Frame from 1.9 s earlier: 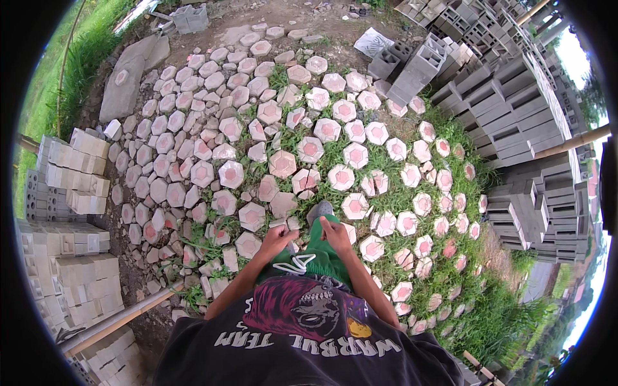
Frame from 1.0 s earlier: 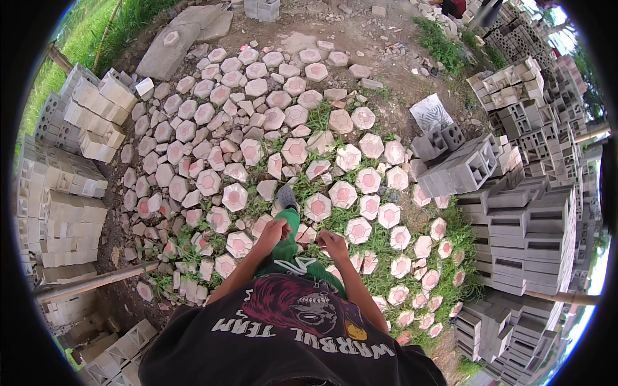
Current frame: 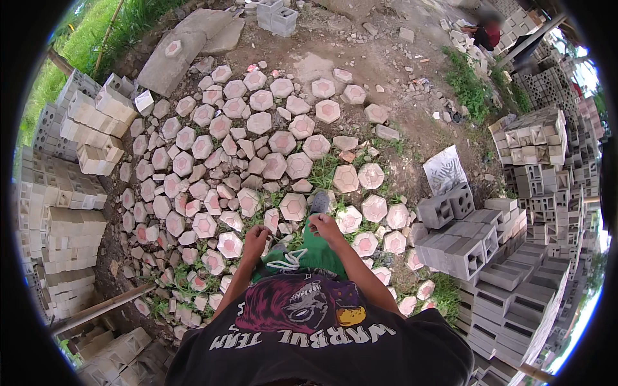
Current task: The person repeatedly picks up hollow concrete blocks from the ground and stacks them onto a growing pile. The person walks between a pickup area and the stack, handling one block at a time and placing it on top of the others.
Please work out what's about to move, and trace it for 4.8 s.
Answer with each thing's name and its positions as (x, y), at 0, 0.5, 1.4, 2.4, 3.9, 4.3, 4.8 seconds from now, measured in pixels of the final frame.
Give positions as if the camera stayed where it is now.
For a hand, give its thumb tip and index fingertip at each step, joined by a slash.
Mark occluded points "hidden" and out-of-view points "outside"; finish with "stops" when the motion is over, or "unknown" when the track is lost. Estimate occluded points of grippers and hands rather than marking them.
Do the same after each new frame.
left hand: (266, 232)/(269, 232) (289, 182)/(288, 180) (267, 70)/(267, 71) (260, 36)/(255, 37) outside/(250, 1) outside outside
right hand: (311, 217)/(310, 221) (331, 162)/(329, 168) (313, 66)/(311, 71) (292, 25)/(291, 31) outside outside outside

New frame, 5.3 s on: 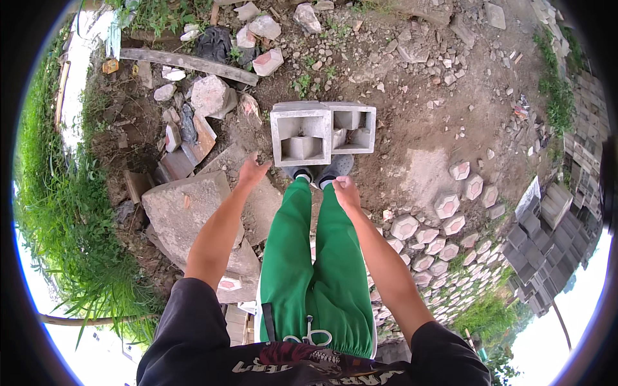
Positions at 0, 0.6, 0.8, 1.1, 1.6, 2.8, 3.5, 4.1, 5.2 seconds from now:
square gray hollow concrete block: (301, 137) (303, 137) (302, 137) (301, 137) (315, 209) (442, 307) (477, 306) (512, 296) (512, 298)
left hand: (269, 164)/(256, 152) (284, 152)/(274, 144) (284, 152)/(274, 146) (282, 153)/(274, 149) (284, 223)/(277, 213) (488, 255)/(469, 263) (505, 273)/(491, 278) (528, 276)/(518, 278) (520, 286)/(513, 288)
right hand: (333, 181)/(338, 181) (321, 146)/(334, 137) (323, 144)/(333, 132) (324, 144)/(334, 129) (334, 222)/(344, 214) (472, 303)/(462, 277) (472, 318)/(473, 302) (495, 313)/(499, 298) (495, 310)/(498, 302)

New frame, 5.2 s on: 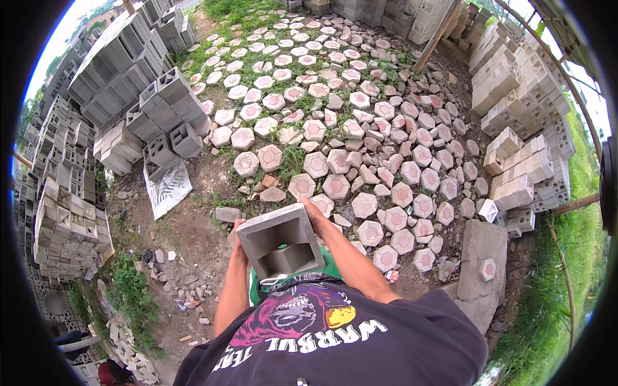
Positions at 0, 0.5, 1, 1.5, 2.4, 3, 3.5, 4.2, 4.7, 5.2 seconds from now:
square gray hollow concrete block: (281, 245) (287, 198) (287, 164) (285, 139) (314, 81) (318, 53) (308, 42) (310, 20) (318, 17) (319, 6)
left hand: (242, 219)/(258, 221) (260, 162)/(273, 172) (265, 127)/(280, 139) (258, 113)/(275, 122) (303, 55)/(315, 68) (311, 33)/(320, 41) (293, 26)/(304, 32) (298, 12)/(305, 15) (306, 5)/(314, 11) outside/(317, 1)
right hand: (299, 198)/(292, 210) (314, 164)/(306, 172) (315, 138)/(304, 142) (305, 112)/(296, 118) (340, 65)/(326, 69) (340, 46)/(330, 50) (325, 32)/(318, 36) (323, 11)/(317, 15) (333, 11)/(325, 15) (333, 1)/(326, 5)

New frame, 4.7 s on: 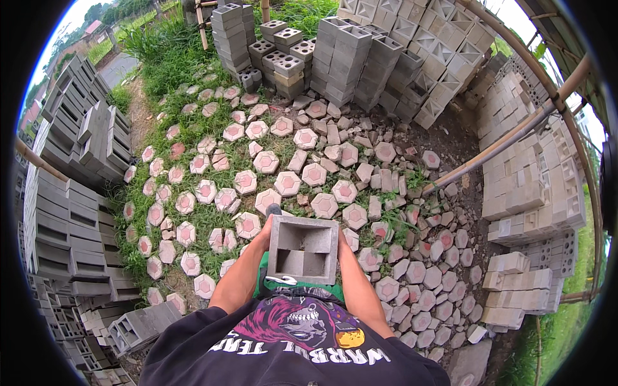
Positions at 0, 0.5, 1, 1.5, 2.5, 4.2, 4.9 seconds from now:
square gray hollow concrete block: (303, 250) (299, 184) (296, 154) (299, 101) (293, 81) (309, 105) (310, 107)
left hand: (274, 211)/(292, 221) (278, 146)/(294, 158) (277, 120)/(291, 133) (280, 79)/(292, 84) (280, 72)/(289, 81) (292, 106)/(299, 106) (292, 108)/(297, 110)
right hand: (332, 217)/(315, 225) (327, 159)/(313, 167) (325, 134)/(311, 141) (319, 83)/(309, 92) (317, 80)/(305, 89) (313, 92)/(315, 96) (311, 96)/(314, 97)

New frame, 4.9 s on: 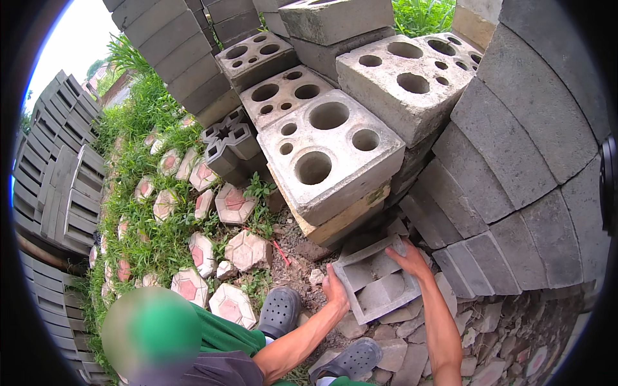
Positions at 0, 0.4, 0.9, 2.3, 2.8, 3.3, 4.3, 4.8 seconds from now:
square gray hollow concrete block: (378, 279) (376, 275) (378, 276) (396, 247) (397, 245) (397, 242) (398, 241) (403, 241)
left hand: (327, 266)/(341, 271) (355, 278)/(332, 271) (354, 267)/(340, 262) (370, 238)/(362, 231) (371, 237)/(366, 231) (369, 237)/(362, 230) (372, 240)/(350, 230) (407, 248)/(398, 227)
right hand: (389, 251)/(397, 236) (399, 278)/(420, 259) (381, 298)/(403, 297) (398, 271)/(425, 258) (400, 269)/(427, 258) (401, 267)/(425, 257) (420, 266)/(420, 265) (412, 265)/(424, 259)

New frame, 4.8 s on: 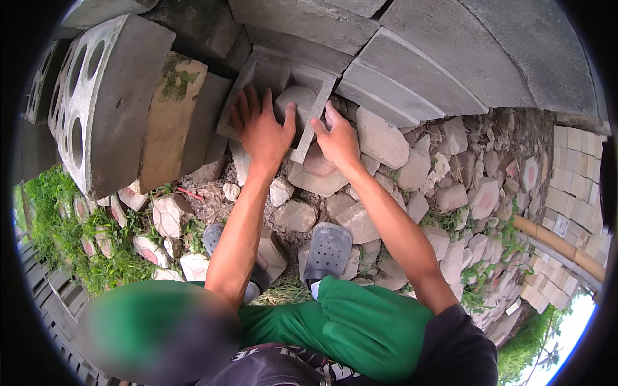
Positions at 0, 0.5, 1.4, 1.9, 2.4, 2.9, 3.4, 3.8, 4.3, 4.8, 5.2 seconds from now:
square gray hollow concrete block: (280, 102) (281, 102) (259, 133) (259, 133) hidden hidden hidden hidden hidden hidden hidden
left hand: (291, 106)/(265, 89) (293, 106)/(272, 93) (278, 383)/(300, 377) outside outside unknown
right hand: (313, 120)/(329, 105) (318, 124)/(331, 109) (293, 372)/(309, 377) outside outside unknown

